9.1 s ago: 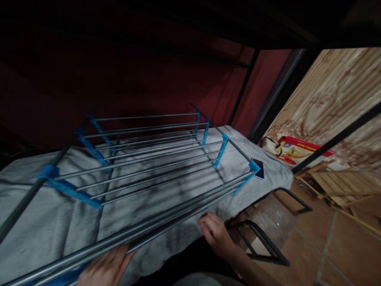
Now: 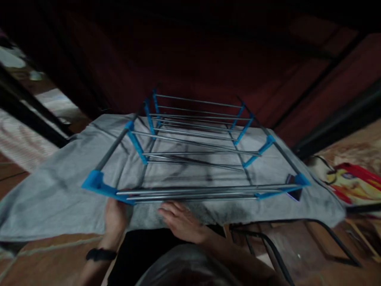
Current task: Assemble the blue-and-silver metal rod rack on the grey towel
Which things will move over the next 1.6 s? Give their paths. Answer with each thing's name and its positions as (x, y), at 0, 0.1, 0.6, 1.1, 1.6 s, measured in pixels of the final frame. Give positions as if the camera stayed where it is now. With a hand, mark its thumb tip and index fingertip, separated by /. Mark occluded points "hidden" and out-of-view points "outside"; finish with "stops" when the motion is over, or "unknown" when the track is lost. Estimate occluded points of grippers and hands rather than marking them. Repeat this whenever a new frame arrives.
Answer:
right hand: (166, 221)/(157, 212) (190, 220)/(180, 214) (263, 203)/(265, 195) (257, 196)/(253, 190) (253, 198)/(253, 189)

